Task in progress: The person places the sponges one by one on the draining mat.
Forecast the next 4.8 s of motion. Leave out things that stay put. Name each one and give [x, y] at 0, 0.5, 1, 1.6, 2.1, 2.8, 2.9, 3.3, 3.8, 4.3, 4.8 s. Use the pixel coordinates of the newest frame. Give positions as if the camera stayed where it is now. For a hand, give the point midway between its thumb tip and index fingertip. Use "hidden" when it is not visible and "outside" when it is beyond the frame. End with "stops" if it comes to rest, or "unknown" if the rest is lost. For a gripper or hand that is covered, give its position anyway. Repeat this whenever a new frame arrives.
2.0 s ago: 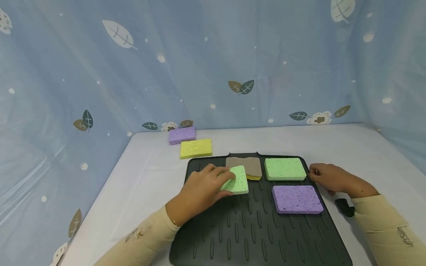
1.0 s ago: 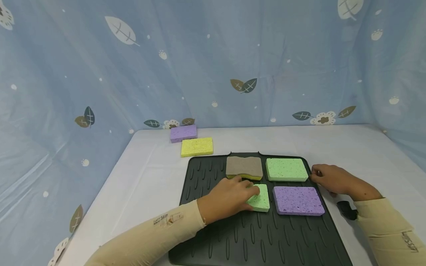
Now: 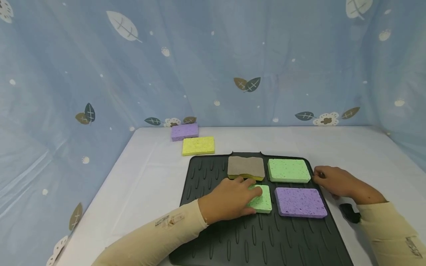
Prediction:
left hand: [258, 206] [258, 195] [241, 169] [223, 155] [207, 148] [205, 146] stops

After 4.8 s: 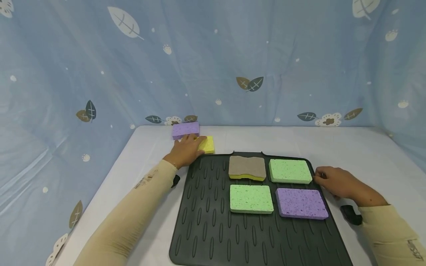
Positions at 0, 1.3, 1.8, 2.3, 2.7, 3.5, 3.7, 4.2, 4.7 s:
yellow sponge: [200, 145] [205, 153] [207, 160] [208, 165] stops
left hand: [204, 145] [209, 155] [211, 163] [213, 169] [213, 170] [214, 171] [214, 171] [214, 165] [207, 148]

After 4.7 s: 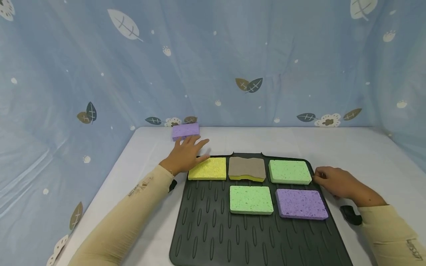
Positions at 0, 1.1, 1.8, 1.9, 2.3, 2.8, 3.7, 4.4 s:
purple sponge: [186, 132] [189, 132] [189, 131] [189, 131] [189, 131] [188, 132] [186, 136] [190, 152]
left hand: [207, 148] [194, 130] [193, 130] [193, 130] [192, 130] [192, 131] [190, 136] [195, 154]

